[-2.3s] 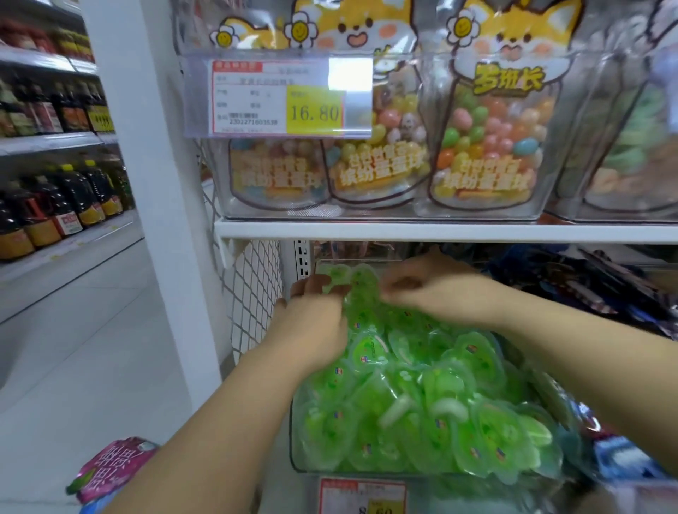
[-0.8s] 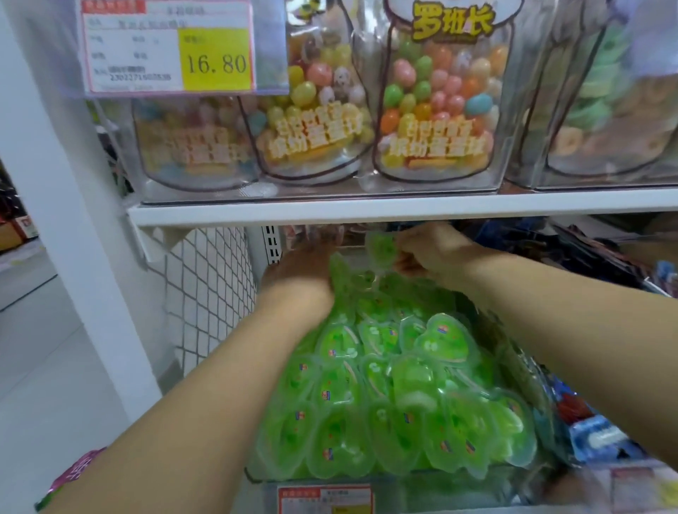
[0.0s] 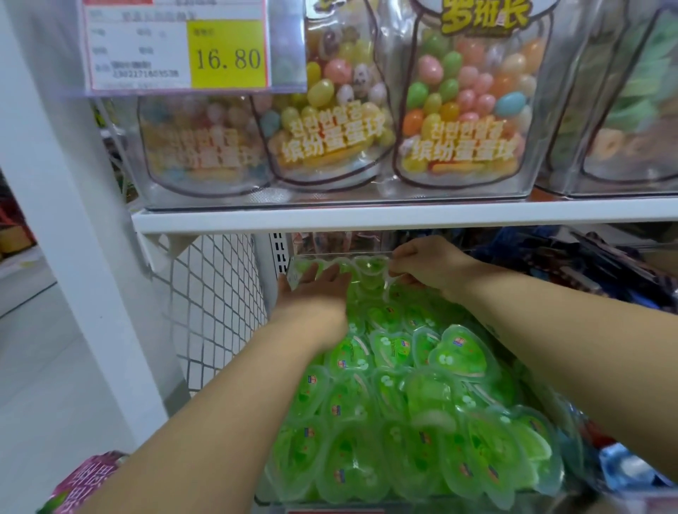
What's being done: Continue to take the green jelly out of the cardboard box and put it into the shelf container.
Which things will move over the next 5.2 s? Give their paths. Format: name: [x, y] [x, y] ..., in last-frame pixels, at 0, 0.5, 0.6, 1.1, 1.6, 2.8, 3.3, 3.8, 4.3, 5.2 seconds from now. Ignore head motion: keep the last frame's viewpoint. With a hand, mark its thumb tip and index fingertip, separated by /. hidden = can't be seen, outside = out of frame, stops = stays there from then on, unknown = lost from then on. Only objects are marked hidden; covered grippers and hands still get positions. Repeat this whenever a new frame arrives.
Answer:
green heart-shaped jelly cup: [461, 354] [461, 354] [460, 351] [433, 286] [397, 255] [402, 275] [411, 272] stops
green heart-shaped jelly cup: [482, 456] [482, 456] [482, 456] [482, 456] [482, 456] [482, 456] [482, 456] [482, 456] [487, 351] [459, 250]
left hand: [339, 302]/[347, 260] [333, 301]/[348, 260] [334, 305]/[349, 263] [345, 306]/[358, 263] [383, 252]/[386, 258] [361, 294]/[379, 252] [379, 306]/[394, 272] [460, 429]/[429, 352] [413, 378]/[394, 327] [436, 252]/[438, 269]
right hand: [388, 265]/[387, 267] [446, 320]/[429, 299] [453, 337]/[429, 308] [447, 256]/[440, 260] [405, 242]/[403, 234] [424, 270]/[419, 274] [437, 278]/[425, 272] [480, 427]/[471, 378] [484, 335]/[487, 334] [425, 275]/[424, 232]

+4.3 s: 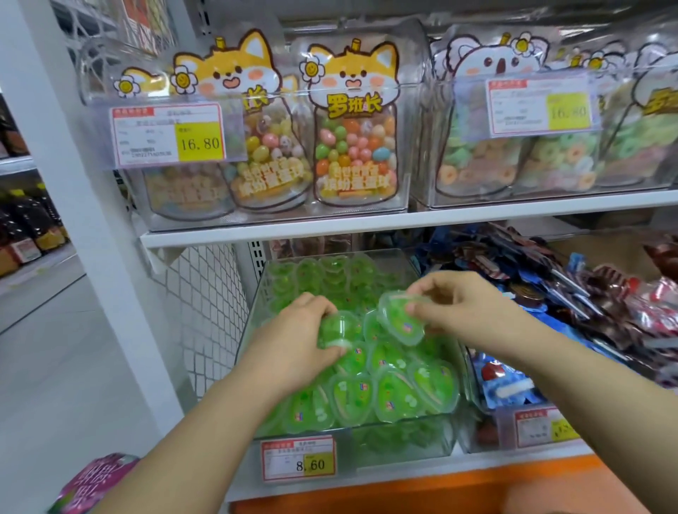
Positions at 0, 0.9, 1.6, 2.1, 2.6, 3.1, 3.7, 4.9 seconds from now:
green heart-shaped jelly cup: [400, 317] [388, 247] [389, 262] [389, 261] [387, 267] [386, 267] [386, 266] hidden
left hand: [354, 343]/[341, 308] [377, 250]/[378, 262] [357, 284]/[369, 260] [356, 283]/[368, 258] [354, 283]/[368, 255] [343, 278]/[360, 260] [348, 331]/[338, 324] [403, 294]/[395, 266]
right hand: [400, 307]/[403, 306] [365, 268]/[366, 234] [385, 282]/[388, 267] [383, 275]/[380, 249] [389, 269]/[380, 259] [380, 283]/[372, 269] [340, 342]/[333, 306] [431, 298]/[424, 295]

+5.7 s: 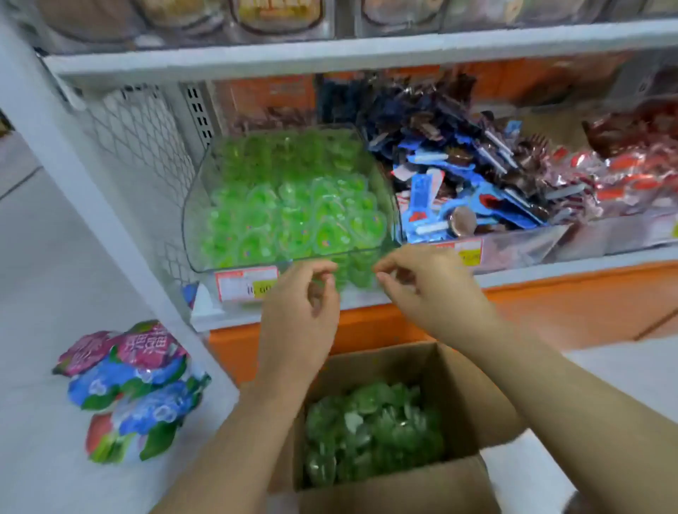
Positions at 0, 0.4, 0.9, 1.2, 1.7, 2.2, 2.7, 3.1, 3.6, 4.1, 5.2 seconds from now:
handful of green jelly cups: hidden hidden hidden hidden [376, 405] [383, 413] [365, 397] [328, 380] [255, 192] [266, 194] hidden
handful of green jelly cups: hidden hidden hidden hidden [395, 440] [405, 437] [414, 412] [420, 384] [355, 184] [330, 186] [341, 219]
green heart-shaped jelly cup: hidden hidden hidden hidden hidden hidden hidden [424, 347] [373, 157] [354, 174] [360, 145]
left hand: [332, 277]/[341, 266] [363, 418]/[350, 388] [372, 425]/[352, 394] [381, 426]/[365, 395] [382, 400]/[369, 392] [383, 420]/[385, 402] [376, 403]/[378, 385] [341, 377]/[344, 345] [277, 210]/[276, 177] [285, 204]/[282, 181] [302, 236]/[290, 173]
right hand: [381, 277]/[374, 275] [406, 436]/[413, 404] [391, 456]/[402, 415] [398, 465]/[391, 420] [386, 437]/[390, 421] [396, 436]/[406, 419] [399, 410]/[410, 382] [406, 366]/[398, 370] [347, 166]/[346, 180] [313, 206]/[330, 181] [338, 142]/[338, 124]

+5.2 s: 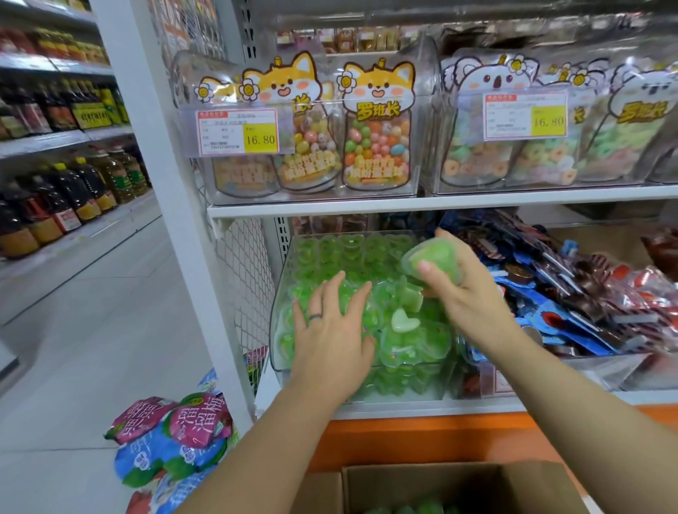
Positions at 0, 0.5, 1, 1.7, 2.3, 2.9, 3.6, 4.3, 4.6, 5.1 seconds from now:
green heart-shaped jelly cup: [432, 261] [459, 271] [420, 274] [378, 240] [372, 235] [380, 252] [380, 255] [380, 255] hidden hidden
green heart-shaped jelly cup: hidden hidden hidden hidden [408, 300] [408, 300] [408, 300] [402, 292] [363, 249] [351, 257]
left hand: [371, 331]/[365, 275] [407, 351]/[398, 315] [379, 314]/[377, 284] [293, 286]/[297, 271] [356, 233]/[360, 228] [368, 256]/[374, 243] [366, 255]/[362, 256] [345, 261]/[353, 260] [354, 244]/[358, 247] [341, 268]/[335, 271]
right hand: [415, 260]/[416, 246] [448, 265]/[434, 267] [401, 280]/[425, 259] [371, 240]/[383, 235] [373, 234]/[382, 238] [423, 241]/[415, 238] [425, 267]/[409, 258] [395, 285]/[410, 284] [367, 240]/[365, 236] [386, 260]/[377, 253]

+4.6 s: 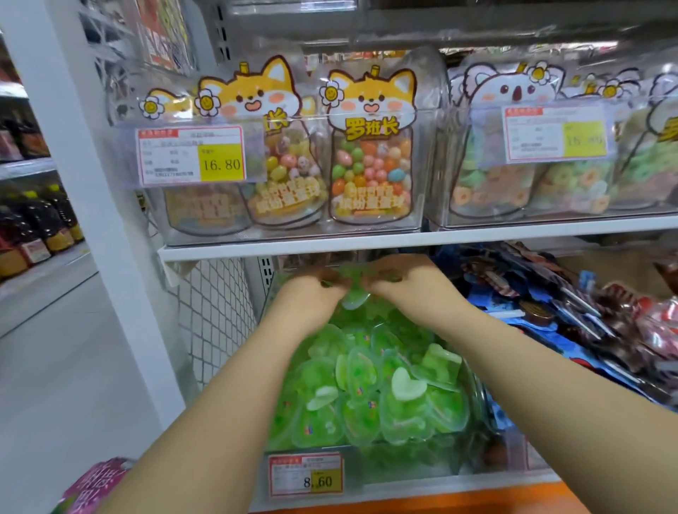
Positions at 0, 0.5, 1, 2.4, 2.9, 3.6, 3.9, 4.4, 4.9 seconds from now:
green heart-shaped jelly cup: [355, 288] [341, 294] [350, 293] hidden hidden hidden hidden hidden hidden
green heart-shaped jelly cup: [439, 366] [439, 366] [439, 366] [385, 306] [313, 277] [322, 302] [322, 302] [322, 302] hidden
left hand: [345, 283]/[350, 286] [330, 309]/[323, 312] [339, 302]/[327, 289] [304, 295]/[312, 285] [302, 284]/[306, 274] [299, 309]/[300, 295] [300, 306]/[301, 293] [297, 309]/[300, 293] [294, 314]/[309, 305]
right hand: [360, 279]/[357, 274] [382, 300]/[371, 291] [386, 305]/[375, 303] [387, 302]/[383, 283] [318, 267]/[313, 257] [355, 305]/[343, 293] [354, 310]/[346, 299] [345, 329]/[338, 316] [352, 371]/[356, 355]

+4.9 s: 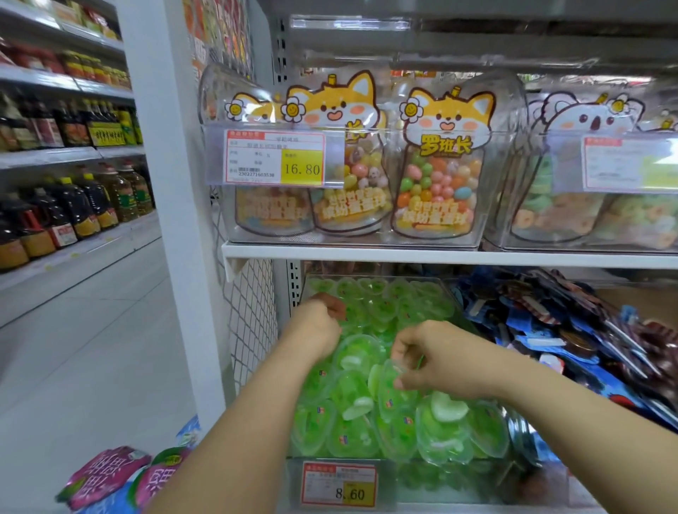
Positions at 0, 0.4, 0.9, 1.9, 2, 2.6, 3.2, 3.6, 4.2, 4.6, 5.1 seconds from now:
green heart-shaped jelly cup: [392, 384] [388, 346] [350, 290] [319, 290] [318, 297] [319, 305] [320, 305] [320, 305] hidden hidden hidden
left hand: [327, 320]/[344, 312] [332, 310]/[346, 306] [338, 297]/[345, 298] [299, 277]/[300, 286] [299, 284]/[297, 294] [308, 280]/[304, 289] [307, 279]/[294, 297] [307, 281]/[304, 303] [323, 308]/[324, 300] [325, 318]/[330, 291] [330, 327]/[328, 292]
right hand: [389, 383]/[393, 367] [393, 345]/[404, 343] [355, 296]/[360, 305] [376, 326]/[349, 308] [374, 326]/[349, 310] [370, 324]/[347, 309] [373, 322]/[349, 306] [372, 321]/[346, 306] [373, 319]/[344, 303] [358, 329]/[340, 300] [356, 329]/[336, 293]

